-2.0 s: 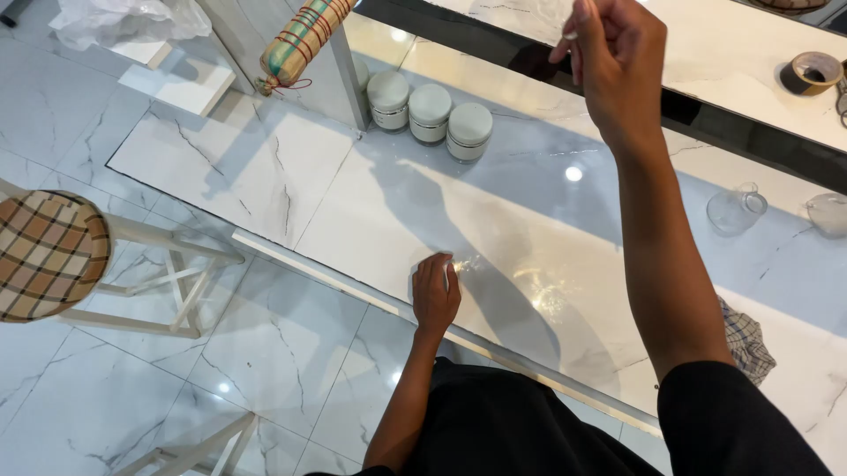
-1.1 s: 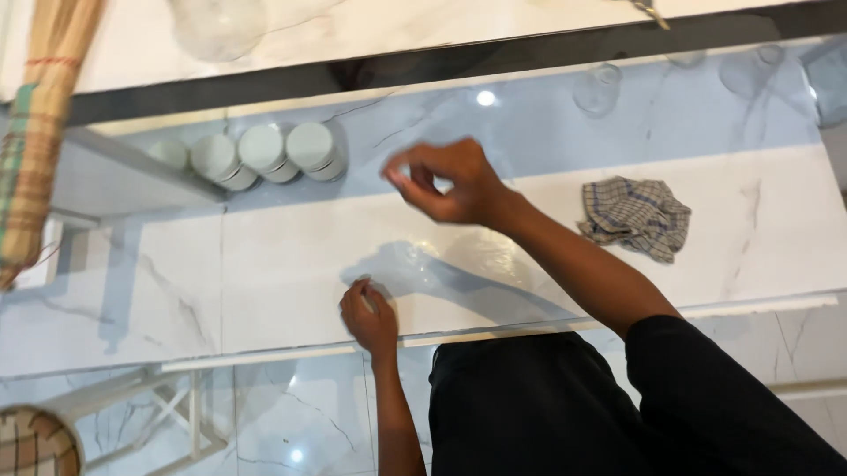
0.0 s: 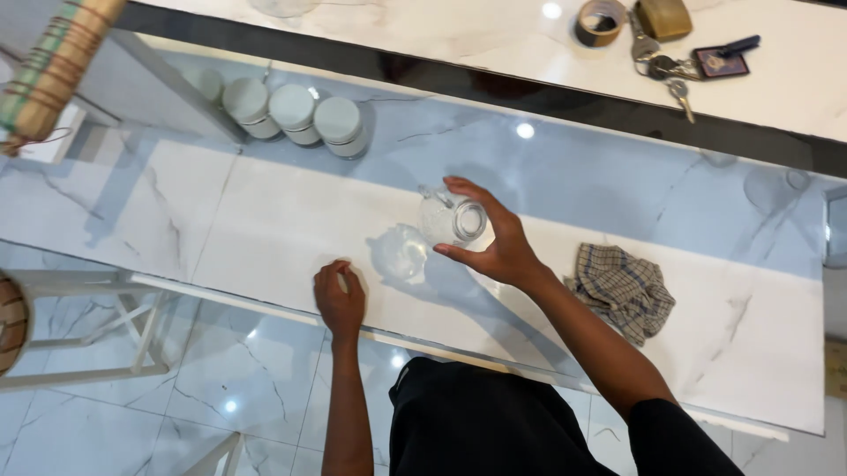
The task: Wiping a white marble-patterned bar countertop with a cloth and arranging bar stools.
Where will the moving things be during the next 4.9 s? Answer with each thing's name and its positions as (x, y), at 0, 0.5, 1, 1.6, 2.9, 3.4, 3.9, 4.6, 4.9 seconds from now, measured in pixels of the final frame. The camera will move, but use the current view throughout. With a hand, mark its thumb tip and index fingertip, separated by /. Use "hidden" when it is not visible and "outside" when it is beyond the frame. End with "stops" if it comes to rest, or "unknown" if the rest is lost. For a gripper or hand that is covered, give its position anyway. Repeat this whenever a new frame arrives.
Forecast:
clear drinking glass: (453, 217) (423, 113) outside stops
clear drinking glass: (774, 188) (774, 188) (774, 188) (774, 188) (579, 191) (478, 22) outside stops
clear drinking glass: (719, 157) (719, 157) (719, 157) (719, 157) (719, 157) (719, 157) (719, 157) (705, 183) (699, 193)

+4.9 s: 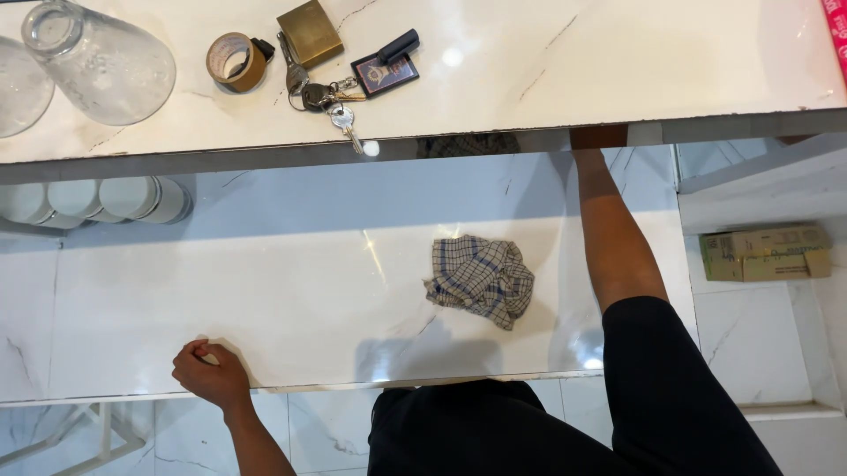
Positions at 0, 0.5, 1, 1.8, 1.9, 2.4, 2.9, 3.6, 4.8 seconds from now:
clear drinking glass: (506, 172) (514, 188) (636, 125) hidden hidden hidden hidden hidden hidden
checkered cloth: (480, 278) (480, 278) (480, 278) (480, 278) (480, 278) (609, 201) (439, 269) (456, 253) (503, 161)
left hand: (206, 349)/(207, 344) (205, 349)/(205, 345) (204, 348)/(205, 342) (210, 351)/(210, 346) (212, 351)/(215, 346) (328, 342)/(298, 331) (365, 338)/(332, 330) stops
right hand: (551, 117)/(570, 87) (513, 202)/(540, 165) (605, 150)/(700, 54) (545, 188)/(564, 179) (453, 267)/(473, 241) (590, 221)/(611, 187) (446, 301)/(427, 258) (478, 274)/(455, 241) (508, 188)/(513, 150)

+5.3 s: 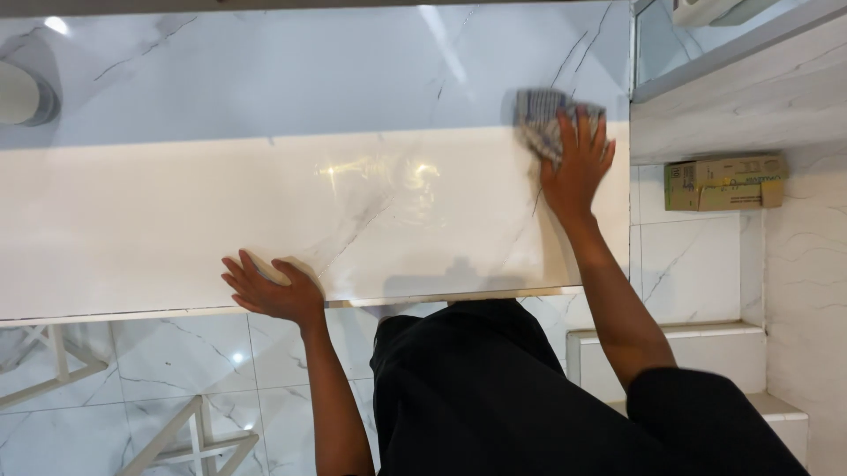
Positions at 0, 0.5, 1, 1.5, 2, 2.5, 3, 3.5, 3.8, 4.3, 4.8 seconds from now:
checkered cloth: (556, 124) (300, 375) (474, 272) (406, 95) (245, 237) (147, 72) (228, 153) (42, 294) (107, 249) outside outside
left hand: (273, 264)/(240, 252) (221, 342)/(208, 330) (203, 352)/(209, 340) (227, 388)/(227, 381) (212, 346)/(198, 346) (255, 365)/(253, 364) (261, 368)/(271, 368) (249, 360)/(253, 364) (200, 356)/(209, 355) (189, 403)/(199, 402) (172, 413)/(185, 410)
right hand: (538, 159)/(552, 115) (333, 363)/(304, 341) (472, 266)/(492, 239) (394, 103)/(418, 64) (265, 281)/(253, 228) (199, 111)/(178, 63) (279, 178)/(270, 131) (124, 306)/(76, 279) (187, 253)/(172, 212) outside outside

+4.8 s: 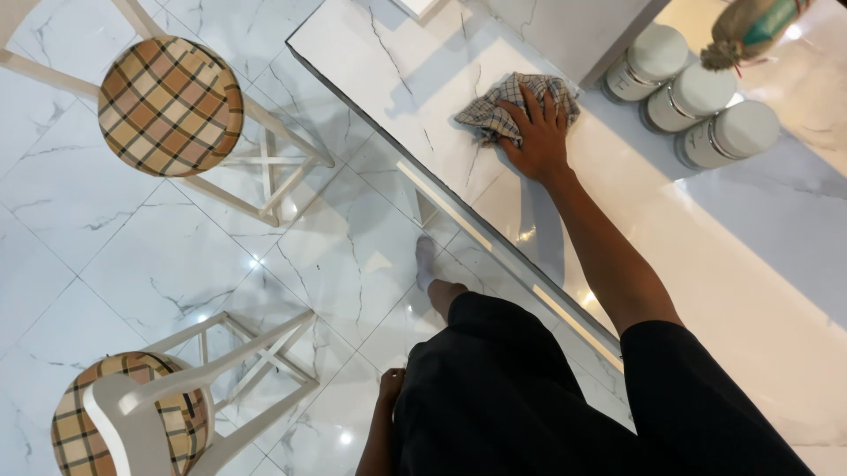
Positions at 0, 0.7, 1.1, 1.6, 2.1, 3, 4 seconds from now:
checkered cloth: (519, 108) (410, 74) (435, 87) (345, 45) outside (241, 95) (329, 1)
left hand: (407, 363)/(407, 366) (329, 267)/(331, 270) (300, 250)/(302, 253) (247, 243)/(254, 247) (216, 239)/(226, 244) (209, 92)/(245, 90) outside
right hand: (500, 141)/(500, 101) (392, 118)/(384, 70) (403, 111)/(416, 70) (327, 69)/(332, 26) (293, 25)/outside (284, 24)/(313, 8) (365, 31)/(382, 21)

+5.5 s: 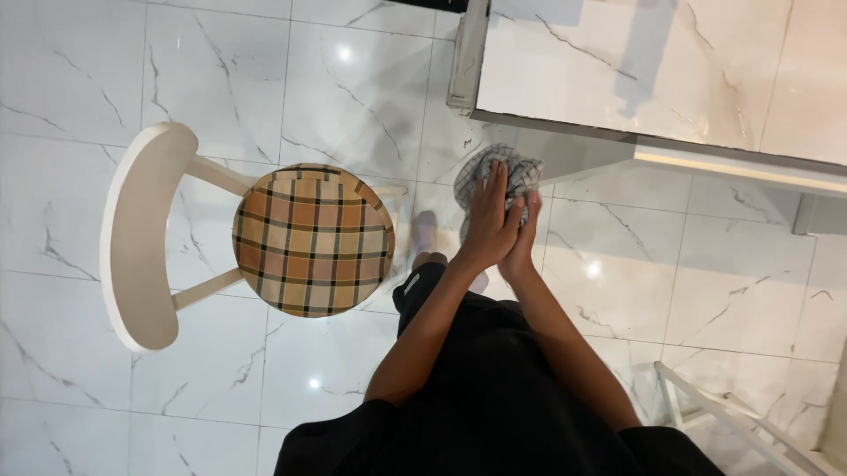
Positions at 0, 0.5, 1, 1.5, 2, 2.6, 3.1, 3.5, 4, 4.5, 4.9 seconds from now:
checkered cloth: (498, 182) (508, 138) (510, 125) (573, 153) (618, 143) (648, 149) (684, 164) (778, 168) outside outside outside
left hand: (521, 203)/(504, 167) (517, 90)/(529, 66) (571, 22)/(588, 11) (572, 59)/(583, 53) (566, 57)/(573, 63) (569, 69)/(582, 65) (676, 105)/(703, 88) (772, 125)/(798, 108) outside outside outside
right hand: (536, 197)/(519, 176) (531, 137)/(521, 118) (550, 140)/(555, 160) (564, 141)/(556, 138) (642, 152)/(630, 135) (696, 156)/(671, 148) (780, 168)/(759, 159) outside/(843, 167) outside outside outside

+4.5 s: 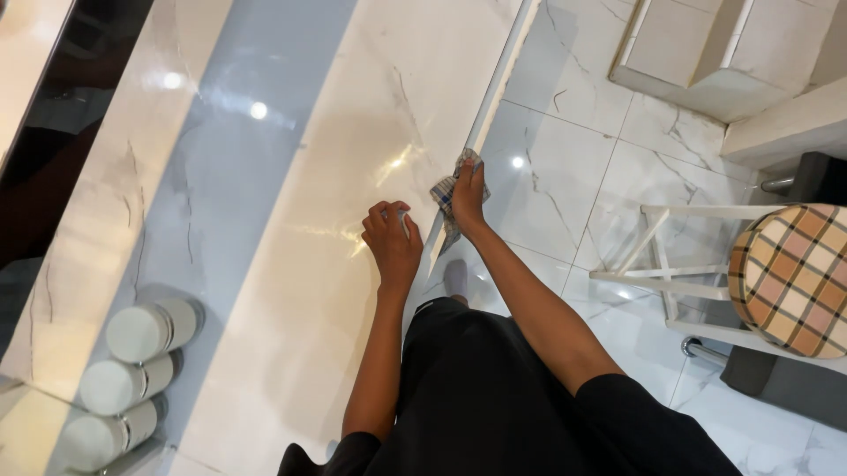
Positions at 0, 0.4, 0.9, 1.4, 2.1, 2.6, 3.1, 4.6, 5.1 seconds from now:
checkered cloth: (454, 196) (493, 102) outside outside outside outside outside outside outside
left hand: (408, 220)/(406, 208) (466, 93)/(463, 79) outside outside outside outside outside outside outside
right hand: (468, 159)/(458, 163) (510, 58)/(498, 65) outside outside outside outside outside outside outside

